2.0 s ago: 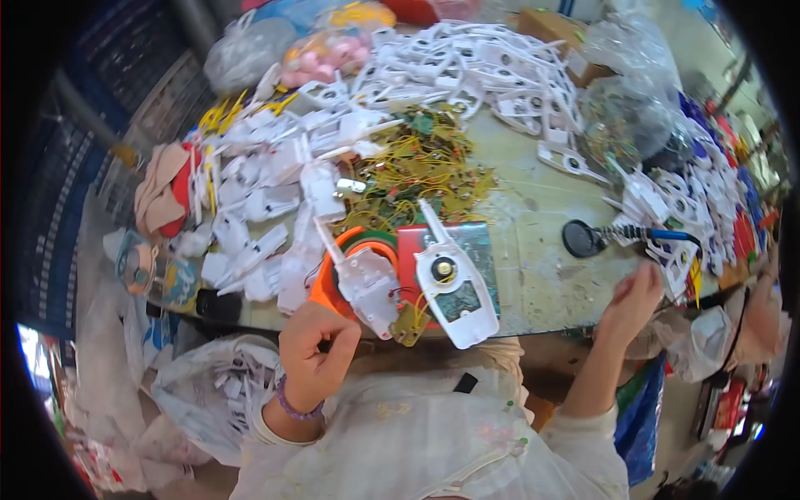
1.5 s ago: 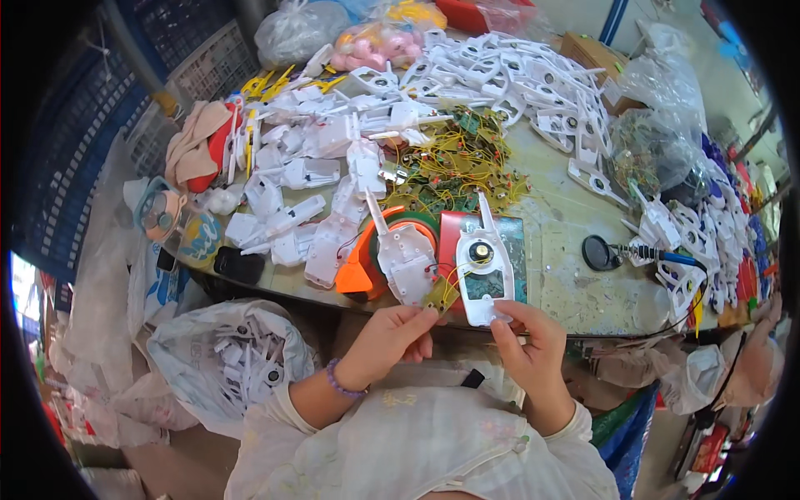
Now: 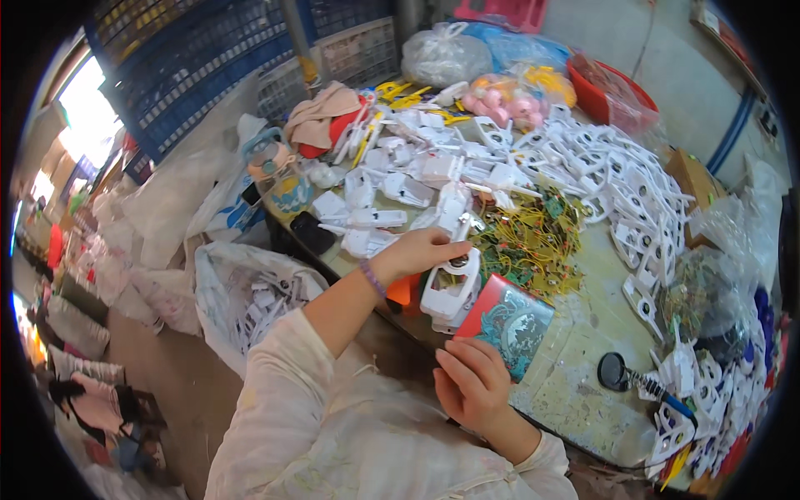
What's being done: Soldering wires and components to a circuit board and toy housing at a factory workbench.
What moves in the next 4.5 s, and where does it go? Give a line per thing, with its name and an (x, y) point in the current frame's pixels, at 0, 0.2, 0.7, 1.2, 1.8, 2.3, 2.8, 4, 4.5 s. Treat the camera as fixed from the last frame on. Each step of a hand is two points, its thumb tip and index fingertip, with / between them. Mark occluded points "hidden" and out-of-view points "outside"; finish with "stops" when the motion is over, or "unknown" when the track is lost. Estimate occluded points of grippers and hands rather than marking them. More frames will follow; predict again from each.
white toy housing assembly with speaker and wired board: (451, 280) (449, 282) (272, 310) hidden hidden hidden hidden hidden hidden
clear water bottle with peach flip lid: (282, 177) (282, 177) (282, 177) (282, 177) (282, 172) (300, 79) (504, 231) (447, 436) (419, 450)
left hand: (468, 248)/(449, 259) (467, 247)/(459, 256) (279, 288)/(287, 286) (284, 244)/(274, 243) (275, 170)/(243, 151) (240, 46)/(272, 25) (397, 61)/(524, 54) (365, 356)/(463, 332) (382, 401)/(450, 387)
right hand: (437, 368)/(437, 351) (456, 381)/(456, 373) (508, 385)/(507, 377) (479, 355)/(480, 336) (480, 347)/(478, 333) (478, 370)/(471, 362) (425, 376)/(596, 298) (492, 390)/(468, 360) (444, 426)/(458, 393)

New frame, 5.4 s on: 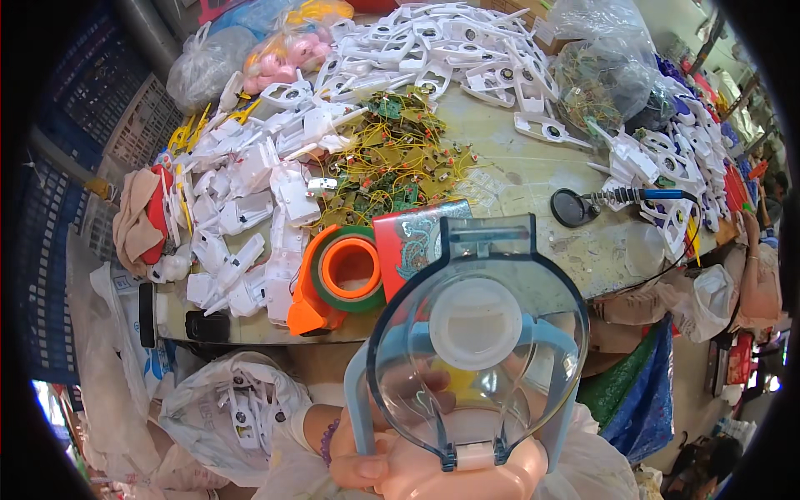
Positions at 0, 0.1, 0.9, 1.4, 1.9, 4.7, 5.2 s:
clear water bottle with peach flip lid: (462, 431) (460, 430) (458, 439) (458, 440) (462, 444) stops
left hand: (372, 451)/(420, 369) (362, 450)/(411, 366) (357, 472)/(410, 370) (371, 478)/(419, 372) (372, 479)/(420, 372) unknown
right hand: (448, 398)/(449, 359) (448, 399)/(447, 359) (461, 381)/(442, 354) (452, 404)/(450, 357) (452, 404)/(451, 361) (447, 418)/(451, 359) (450, 419)/(453, 363)

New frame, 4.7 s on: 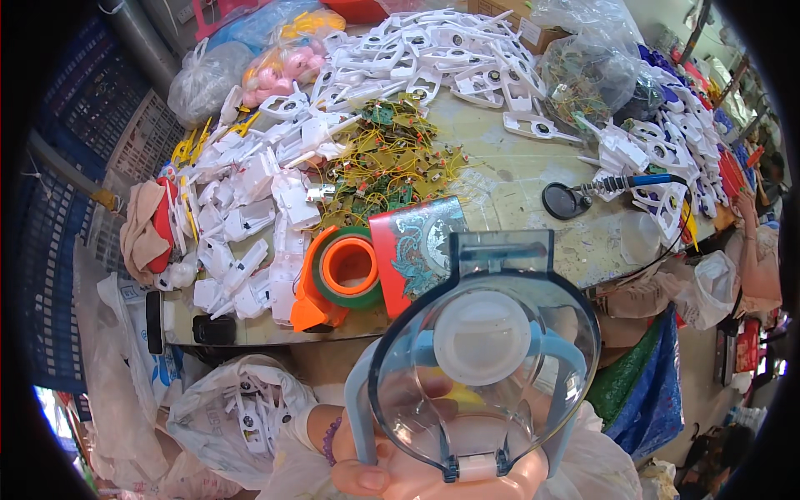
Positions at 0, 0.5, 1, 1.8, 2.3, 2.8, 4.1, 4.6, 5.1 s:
clear water bottle with peach flip lid: (468, 440) (467, 441) (467, 433) (460, 370) (464, 377) (461, 346) (156, 308) stops
right hand: (450, 409)/(452, 351) (453, 411)/(454, 355) (451, 403)/(453, 347) (612, 328)/(504, 218) (567, 317)/(511, 207) (549, 401)/(512, 308) (567, 328)/(575, 284) (490, 359)/(482, 343) (349, 413)/(332, 393)

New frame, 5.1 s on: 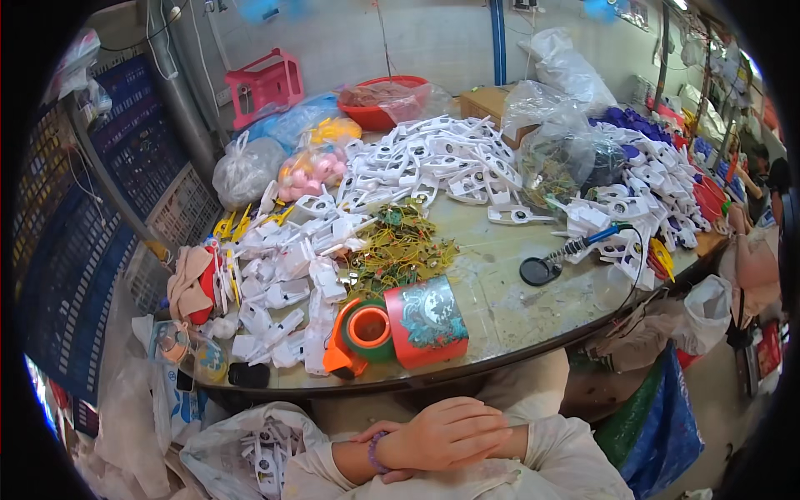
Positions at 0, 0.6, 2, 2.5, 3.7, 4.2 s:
white toy back housing with antenna: hidden hidden hidden hidden (360, 311) (374, 300)
left hand: (488, 450)/(508, 430) (414, 354)/(416, 336) (315, 356)/(292, 341) (273, 264)/(273, 256) (349, 334)/(344, 314) (386, 260)/(391, 253)
right hand: (365, 437)/(353, 422) (482, 376)/(462, 366) (464, 334)/(467, 306) (497, 304)/(484, 302) (484, 306)/(474, 303) (475, 305)/(473, 297)

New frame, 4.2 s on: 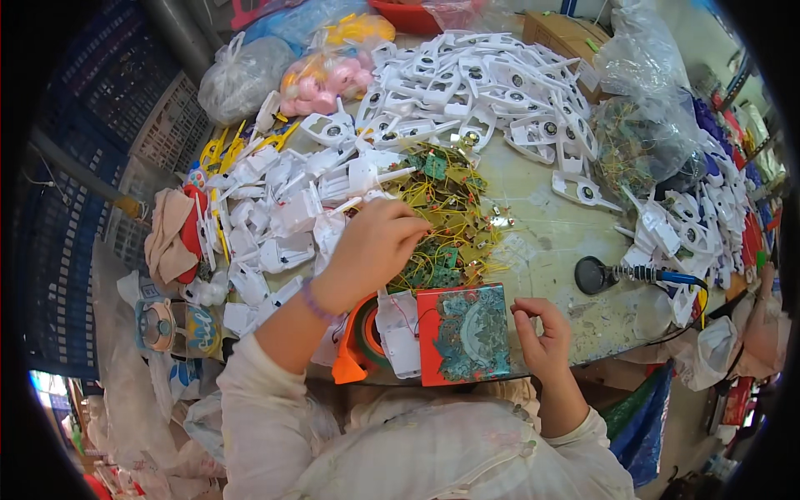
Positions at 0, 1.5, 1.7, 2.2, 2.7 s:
small green circuit board: hidden (431, 261) (438, 291) (453, 312) (450, 319)
left hand: (414, 239)/(422, 229) (402, 279)/(404, 273) (409, 311)/(414, 306) (401, 334)/(385, 326) (393, 317)/(384, 307)
right hand: (517, 315)/(517, 303) (513, 269)/(517, 251) (471, 286)/(470, 261) (473, 311)/(469, 297) (469, 318)/(467, 298)

